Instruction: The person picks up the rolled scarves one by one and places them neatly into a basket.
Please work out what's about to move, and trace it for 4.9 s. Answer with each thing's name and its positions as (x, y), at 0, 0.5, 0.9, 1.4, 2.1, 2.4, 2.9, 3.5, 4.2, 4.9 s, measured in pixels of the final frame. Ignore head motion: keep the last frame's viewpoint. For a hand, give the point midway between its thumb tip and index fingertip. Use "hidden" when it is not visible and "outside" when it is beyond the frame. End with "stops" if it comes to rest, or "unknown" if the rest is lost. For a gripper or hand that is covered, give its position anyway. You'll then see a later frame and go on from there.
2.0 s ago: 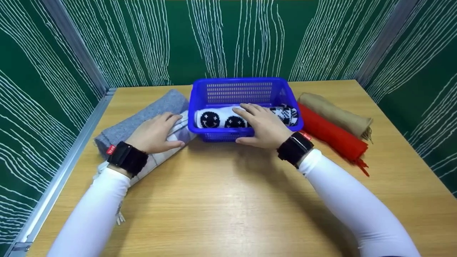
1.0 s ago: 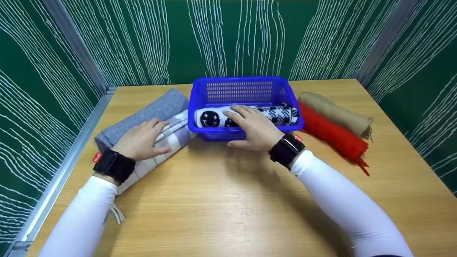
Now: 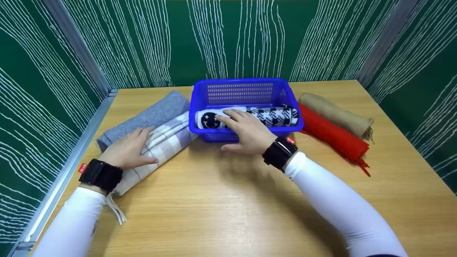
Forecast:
rolled white and lavender plaid scarf: (152, 154) (152, 154) (152, 154) (152, 154) (151, 155) (150, 156) (149, 159) (148, 164) stops
left hand: (166, 142) (162, 146) (160, 150) (155, 152) (150, 154) (147, 156) (143, 159) (143, 162) stops

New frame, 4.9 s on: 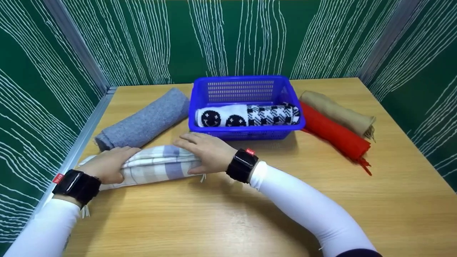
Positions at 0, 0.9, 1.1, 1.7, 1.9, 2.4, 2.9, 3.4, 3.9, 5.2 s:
rolled white and lavender plaid scarf: (147, 166) (147, 166) (147, 166) (148, 166) (147, 167) (147, 167) (147, 168) (147, 166) (147, 163) (152, 153)
left hand: (142, 163) (142, 165) (141, 166) (136, 170) (132, 172) (128, 172) (126, 171) (126, 170) (126, 167) (132, 156)
right hand: (190, 157) (189, 159) (190, 160) (190, 159) (190, 160) (189, 160) (191, 160) (191, 158) (193, 157) (201, 147)

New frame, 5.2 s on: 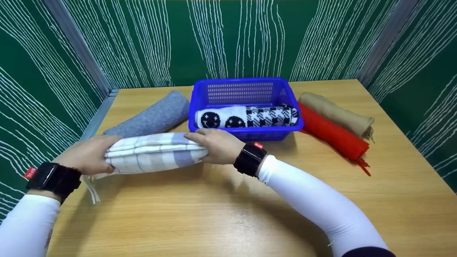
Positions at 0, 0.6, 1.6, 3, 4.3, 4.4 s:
rolled white and lavender plaid scarf: (152, 153) (156, 151) (159, 148) (167, 141) (177, 132) (177, 132)
left hand: (133, 157) (135, 154) (138, 151) (144, 145) (152, 136) (153, 136)
right hand: (200, 148) (203, 145) (207, 143) (213, 136) (225, 127) (225, 126)

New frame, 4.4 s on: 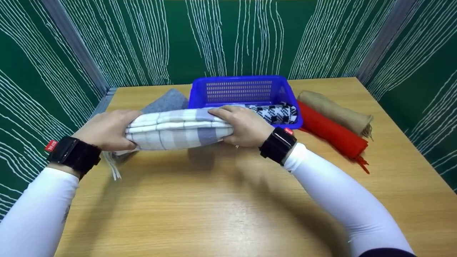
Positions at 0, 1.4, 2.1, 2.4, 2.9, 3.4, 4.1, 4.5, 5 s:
rolled white and lavender plaid scarf: (176, 130) (184, 124) (189, 122) (193, 121) (196, 119) (199, 117) (205, 115) (208, 113) (211, 110)
left hand: (151, 134) (157, 129) (163, 128) (166, 127) (170, 124) (173, 122) (179, 120) (182, 118) (185, 115)
right hand: (224, 125) (233, 118) (238, 115) (242, 114) (244, 112) (247, 111) (253, 108) (255, 107) (258, 104)

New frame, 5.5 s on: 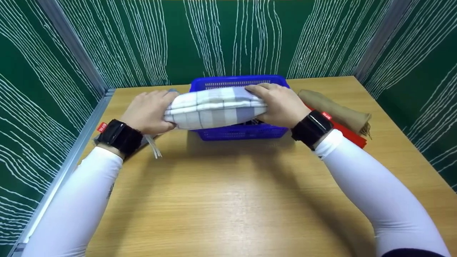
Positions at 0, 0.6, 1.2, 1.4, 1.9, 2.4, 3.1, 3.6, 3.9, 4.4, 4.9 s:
rolled white and lavender plaid scarf: (214, 109) (218, 107) (225, 104) (227, 103) (229, 102) (232, 99) (238, 97) (243, 95) (245, 93) (246, 89) (247, 85)
left hand: (187, 113) (192, 110) (199, 106) (200, 106) (203, 105) (205, 104) (212, 100) (216, 98) (218, 95) (219, 91) (219, 88)
right hand: (259, 102) (265, 99) (271, 97) (273, 96) (276, 95) (280, 93) (286, 91) (292, 89) (293, 87) (295, 83) (294, 80)

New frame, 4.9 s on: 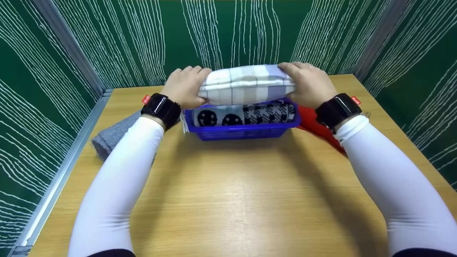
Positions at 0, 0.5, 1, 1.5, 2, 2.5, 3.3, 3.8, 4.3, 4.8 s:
rolled white and lavender plaid scarf: (246, 85) (246, 82) (245, 79) (244, 76) (246, 74) (244, 75) (244, 81) (244, 86) (244, 90) (243, 90)
left hand: (218, 88) (218, 85) (218, 81) (218, 79) (218, 77) (218, 78) (220, 82) (221, 86) stops
right hand: (293, 79) (291, 76) (290, 72) (289, 69) (287, 67) (286, 67) (284, 74) (284, 80) (282, 82) (280, 85)

